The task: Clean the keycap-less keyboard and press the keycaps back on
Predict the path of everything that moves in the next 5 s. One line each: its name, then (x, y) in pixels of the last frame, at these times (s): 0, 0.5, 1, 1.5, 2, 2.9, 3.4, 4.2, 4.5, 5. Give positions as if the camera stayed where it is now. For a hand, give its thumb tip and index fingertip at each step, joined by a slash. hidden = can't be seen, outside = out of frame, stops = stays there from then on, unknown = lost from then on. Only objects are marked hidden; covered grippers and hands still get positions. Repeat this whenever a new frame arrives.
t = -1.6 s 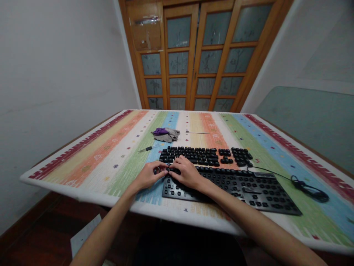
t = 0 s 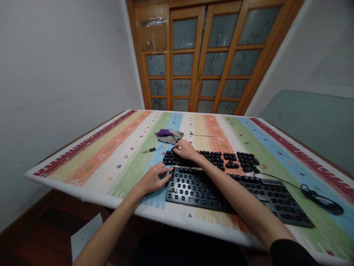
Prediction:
black keycap: (173, 149) (173, 147) (177, 165) (177, 171) stops
left hand: (170, 175)/(175, 171) (171, 175)/(175, 172) (171, 175)/(175, 168) (175, 176)/(177, 173) (175, 175)/(176, 174) (175, 176)/(173, 180) (175, 176)/(174, 180) (172, 177)/(175, 170) stops
right hand: (175, 149)/(173, 150) (173, 147)/(172, 149) (179, 166)/(178, 165) (178, 174)/(177, 174) (178, 175)/(177, 174) (178, 175)/(180, 178) (177, 175)/(179, 177) (177, 149)/(176, 150) (176, 149)/(175, 150) (179, 154)/(179, 154)

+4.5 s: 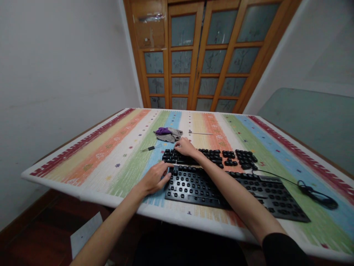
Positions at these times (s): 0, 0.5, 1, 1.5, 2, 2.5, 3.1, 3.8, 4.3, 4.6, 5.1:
black keycap: (175, 147) (178, 151) (181, 170) (180, 171) (180, 171) (180, 171) (180, 169) (180, 169) (180, 169) (180, 169) hidden
black keycap: (179, 149) (179, 149) (179, 149) (179, 149) (179, 149) (179, 149) (179, 149) (178, 147) (184, 152) (185, 168) (184, 171)
left hand: (170, 174)/(174, 169) (172, 174)/(175, 171) (175, 175)/(177, 171) (178, 175)/(179, 173) (178, 174)/(179, 175) (178, 175)/(181, 174) (175, 173)/(177, 170) (177, 179)/(179, 165) (177, 174)/(180, 166) (178, 172)/(182, 165) (183, 175)/(185, 173)
right hand: (175, 147)/(174, 148) (178, 152)/(178, 152) (181, 174)/(180, 173) (181, 175)/(179, 173) (181, 173)/(180, 174) (182, 173)/(181, 177) (182, 154)/(180, 155) (178, 147)/(178, 149) (184, 154)/(183, 154) (186, 172)/(185, 171) (186, 174)/(182, 172)

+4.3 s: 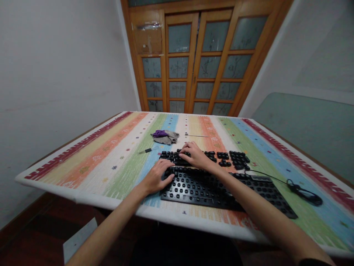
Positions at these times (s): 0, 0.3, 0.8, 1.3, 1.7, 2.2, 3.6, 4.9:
black keycap: (179, 153) (180, 169) (180, 171) (180, 171) (181, 172) (180, 171) hidden hidden
black keycap: (179, 150) (179, 150) (179, 150) (179, 150) (179, 150) (179, 150) (179, 150) (186, 164)
left hand: (172, 175)/(176, 166) (174, 173)/(177, 166) (179, 176)/(181, 174) (179, 175)/(181, 174) (179, 174)/(182, 173) (179, 174)/(181, 174) (179, 177)/(181, 176) (180, 176)/(183, 167)
right hand: (179, 155)/(179, 156) (182, 172)/(180, 172) (181, 175)/(178, 173) (182, 176)/(178, 172) (182, 174)/(179, 173) (182, 174)/(180, 175) (182, 156)/(181, 158) (188, 165)/(186, 165)

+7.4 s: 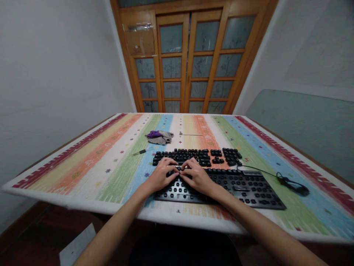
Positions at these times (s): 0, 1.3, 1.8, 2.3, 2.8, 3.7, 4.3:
black keycap: (176, 150) (176, 149) (176, 147) (184, 167) stops
right hand: (180, 174)/(180, 177) (176, 148)/(175, 149) (175, 146)/(176, 148) (187, 167)/(185, 168) (185, 173)/(182, 171) stops

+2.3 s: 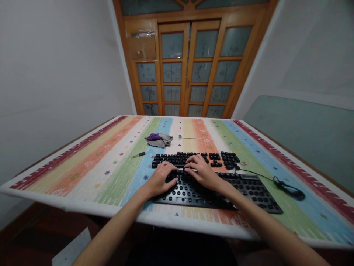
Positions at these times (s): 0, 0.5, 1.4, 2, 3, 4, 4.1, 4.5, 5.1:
left hand: (177, 179)/(179, 172) (179, 179)/(182, 174) (180, 178)/(182, 177) (181, 178)/(183, 176) (181, 178)/(182, 178) (183, 181)/(183, 180) (181, 179)/(181, 179) (178, 175)/(174, 177) (178, 175)/(177, 175)
right hand: (186, 170)/(184, 171) (184, 176)/(180, 174) (185, 178)/(182, 176) (184, 177)/(180, 176) (184, 178)/(182, 180) (188, 173)/(184, 175) (189, 166)/(184, 168) (180, 152)/(179, 152) (178, 150)/(178, 151)

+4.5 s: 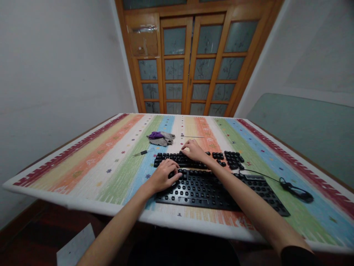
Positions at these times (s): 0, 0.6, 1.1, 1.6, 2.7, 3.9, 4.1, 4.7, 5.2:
black keycap: (181, 151) (181, 151) (191, 155) (190, 172) stops
left hand: (181, 175)/(177, 177) (181, 174)/(180, 174) (184, 176)/(185, 172) (190, 178)/(189, 176) (187, 178)/(189, 176) (189, 180)/(189, 181) (189, 182)/(189, 182) (186, 181)/(187, 178) (184, 180)/(185, 176)
right hand: (183, 150)/(181, 151) (180, 148)/(180, 150) (190, 155)/(191, 158) (189, 172)/(189, 176) (191, 178)/(186, 174) (193, 180)/(189, 180) (193, 180)/(190, 183) (192, 158)/(188, 160) (183, 151)/(183, 153)

